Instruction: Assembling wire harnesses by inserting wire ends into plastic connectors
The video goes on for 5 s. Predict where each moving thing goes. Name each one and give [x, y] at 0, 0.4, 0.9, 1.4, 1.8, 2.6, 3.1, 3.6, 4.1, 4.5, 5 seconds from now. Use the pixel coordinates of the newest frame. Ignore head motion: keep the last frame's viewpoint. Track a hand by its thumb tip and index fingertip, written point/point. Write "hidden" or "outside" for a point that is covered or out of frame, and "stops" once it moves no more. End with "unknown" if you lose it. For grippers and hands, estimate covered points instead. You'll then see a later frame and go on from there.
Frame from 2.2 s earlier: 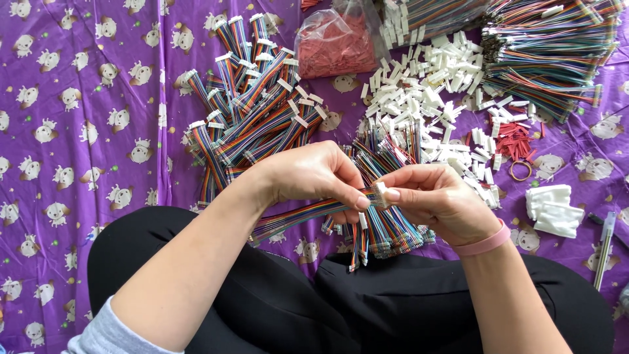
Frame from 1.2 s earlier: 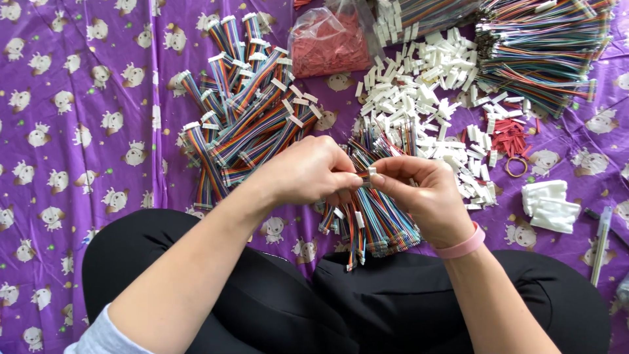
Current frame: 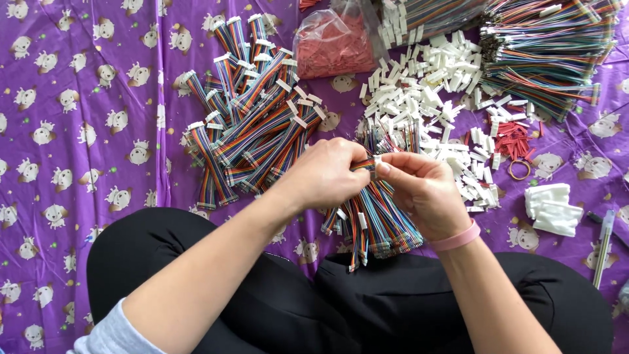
rainbow ribbon cable: [319, 179] [261, 125] stops
rainbow ribbon cable: hidden hidden [389, 200] [401, 125] [391, 110] [345, 138] [352, 207] [351, 200] [352, 200] [353, 197] [351, 195]
white plastic connector: [378, 166] [341, 134] [293, 93] stops
left hand: [361, 173]/[362, 187] [300, 132]/[302, 106] [382, 204]/[359, 219] [391, 143]/[393, 146] [406, 157]/[410, 172] [342, 72]/[356, 74] [400, 185]/[402, 191] [398, 176]/[400, 178] [400, 176]/[402, 176] [398, 171]/[400, 171] [398, 171]/[401, 170]
right hand: [377, 165]/[376, 159] [403, 201]/[419, 203] [394, 196]/[403, 212] [393, 178]/[383, 186] [388, 178]/[384, 185] [356, 207]/[362, 227] [404, 150]/[390, 153] [415, 153]/[395, 149] [412, 154]/[399, 154] [416, 148]/[391, 147] [414, 150]/[397, 150]

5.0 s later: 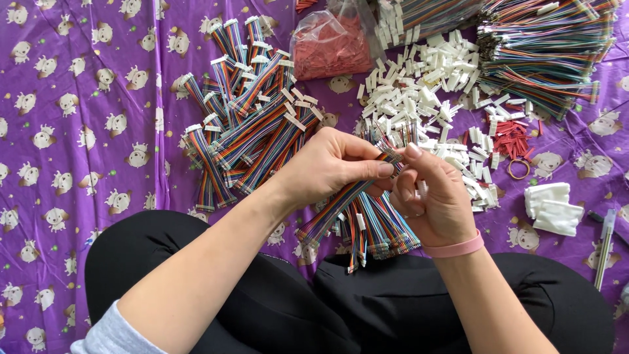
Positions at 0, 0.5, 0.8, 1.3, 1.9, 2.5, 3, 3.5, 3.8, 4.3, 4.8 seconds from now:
rainbow ribbon cable: [347, 195] [340, 190] [332, 183] [333, 192] [326, 201] [320, 197] [315, 198] [315, 199] [313, 201] [307, 199] [309, 193]
white plastic connector: hidden hidden [383, 169] [383, 160] [384, 173] [384, 186] [379, 186] [380, 188] [375, 186] [369, 184] [373, 180]
handful of white plastic connectors: [422, 188] [417, 193] [399, 190] [402, 197] [397, 184] [409, 181] [406, 181] [408, 184] [406, 184] [395, 185] [402, 183]
left hand: [393, 171]/[397, 170] [388, 163]/[392, 168] [382, 163]/[384, 167] [386, 184]/[391, 184] [375, 204]/[379, 207] [366, 201]/[368, 206] [363, 200]/[363, 205] [364, 203]/[365, 206] [362, 200]/[363, 205] [362, 196]/[365, 202] [357, 186]/[359, 202]
right hand: [410, 149]/[393, 150] [416, 142]/[396, 137] [393, 177]/[385, 154] [389, 176]/[378, 160] [384, 198]/[370, 180] [392, 194]/[380, 175] [388, 191]/[378, 174] [387, 194]/[377, 178] [380, 190]/[375, 177] [367, 189]/[367, 180] [369, 187]/[371, 176]

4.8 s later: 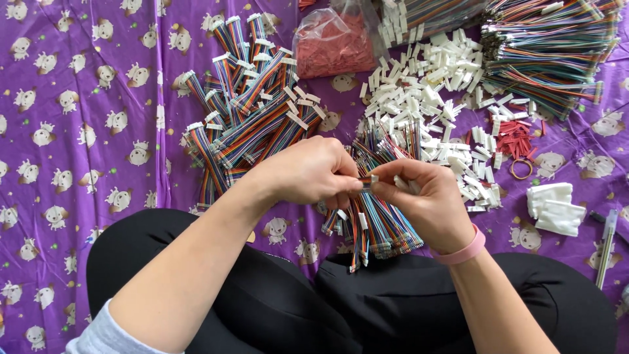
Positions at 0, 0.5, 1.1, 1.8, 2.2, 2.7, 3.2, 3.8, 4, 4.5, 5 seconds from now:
rainbow ribbon cable: [310, 194] [314, 187] [317, 178] [318, 188] [320, 191] [321, 187] [277, 142] [287, 154] [292, 159] stops
rainbow ribbon cable: hidden hidden hidden hidden hidden hidden hidden [387, 180] [439, 145] [416, 157] [397, 91]
white plastic connector: [374, 180] [375, 177] [378, 172] [379, 175] [380, 178] [381, 179] [360, 164] [336, 147] [329, 142] stops
left hand: [357, 186]/[360, 202] [361, 176]/[364, 196] [357, 174]/[345, 188] [360, 166]/[360, 177] [355, 165]/[354, 177] [360, 161]/[353, 177] [308, 118]/[306, 110] [354, 169]/[325, 185] [372, 205]/[365, 209] [389, 195]/[393, 188] [407, 151]/[415, 150]
right hand: [369, 187]/[371, 176] [370, 180]/[372, 172] [376, 174]/[377, 166] [379, 173]/[378, 166] [380, 179]/[378, 171] [381, 180]/[378, 175] [407, 178]/[408, 193] [435, 201]/[445, 212] [495, 168]/[500, 189] [481, 181]/[503, 199] [394, 166]/[384, 168]

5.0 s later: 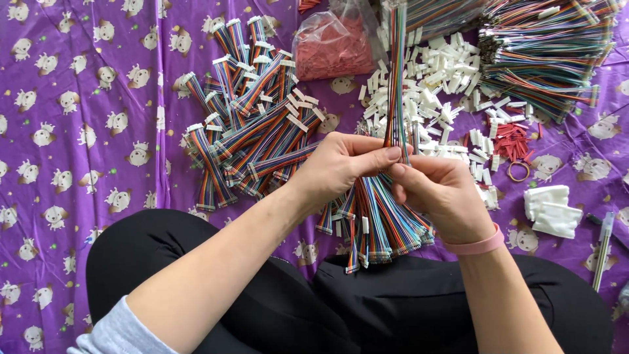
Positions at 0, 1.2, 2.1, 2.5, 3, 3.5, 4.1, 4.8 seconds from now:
rainbow ribbon cable: [396, 93] [360, 110] [339, 135] [353, 208] [358, 209] [358, 211] [356, 200] [367, 209]
left hand: [405, 153]/[414, 153] [380, 115]/[385, 126] [322, 67]/[337, 72] [405, 180]/[375, 197] [403, 182]/[403, 184] [405, 184]/[406, 185] [401, 176]/[401, 179] [414, 193]/[419, 191]
right hand: [393, 168]/[383, 170] [381, 179]/[382, 189] [358, 194]/[378, 216] [407, 155]/[393, 160] [410, 151]/[395, 156] [410, 153]/[396, 155] [417, 148]/[405, 150] [414, 154]/[408, 144]

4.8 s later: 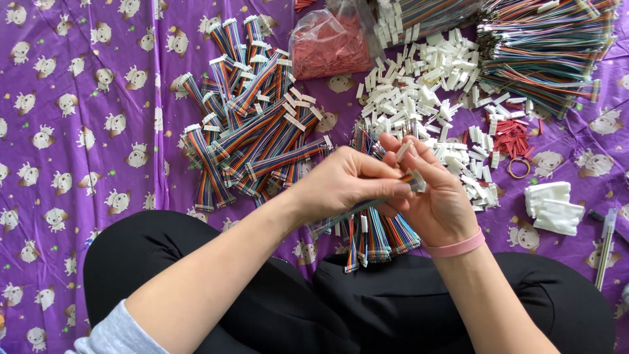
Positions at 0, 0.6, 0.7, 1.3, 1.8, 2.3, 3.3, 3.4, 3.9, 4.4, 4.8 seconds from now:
rainbow ribbon cable: [362, 205] [331, 202] [329, 207] [318, 199] [316, 198] [313, 197] [311, 195] [313, 194] [316, 193] [308, 190] [305, 194]
white plastic connector: [403, 151] [381, 175] [378, 185] [381, 185] [379, 187] [375, 185] [373, 183] [374, 182] [375, 172] [372, 175] [368, 180]
left hand: [408, 188]/[414, 186] [387, 203]/[390, 204] [380, 209]/[386, 209] [365, 202]/[368, 204] [366, 202]/[366, 205] [361, 200]/[362, 204] [363, 194]/[361, 204] [363, 189]/[363, 200] [367, 180]/[371, 193] [356, 179]/[365, 193] [356, 186]/[362, 201]
right hand: [409, 149]/[403, 139] [392, 181]/[379, 161] [385, 193]/[372, 180] [387, 191]/[375, 176] [386, 192]/[375, 176] [383, 189]/[376, 172] [379, 186]/[374, 173] [379, 182]/[374, 170] [379, 174]/[375, 160] [372, 173]/[372, 159] [367, 180]/[367, 168]

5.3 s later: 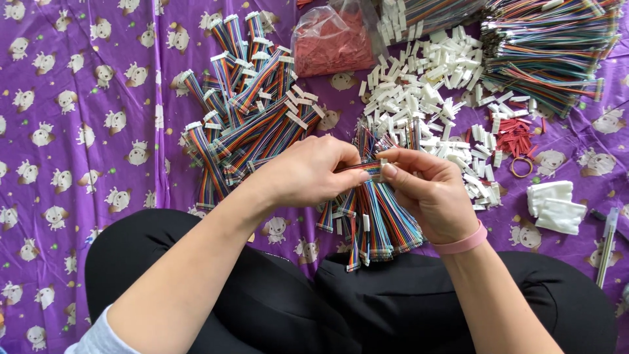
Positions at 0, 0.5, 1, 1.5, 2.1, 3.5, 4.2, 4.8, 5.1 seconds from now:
rainbow ribbon cable: [319, 181] [318, 181] [255, 137] [269, 160] stops
rainbow ribbon cable: hidden hidden hidden [408, 199] [433, 193] [354, 136] [366, 211] [362, 208] [361, 208]
white plastic connector: [383, 168] [376, 172] hidden hidden [313, 142] stops
left hand: [360, 172]/[355, 184] [359, 173]/[350, 190] [294, 118]/[275, 104] [342, 146]/[343, 135] [367, 211]/[363, 213] [349, 83]/[357, 90] [407, 182]/[412, 182] [405, 176]/[411, 173] [398, 175]/[404, 173]
right hand: [382, 171]/[383, 158] [378, 173]/[377, 160] [406, 205]/[432, 228] [406, 238]/[426, 248] [497, 195]/[504, 220] [377, 200]/[384, 214] [416, 150]/[400, 149] [424, 150]/[396, 147] [419, 150]/[394, 148]

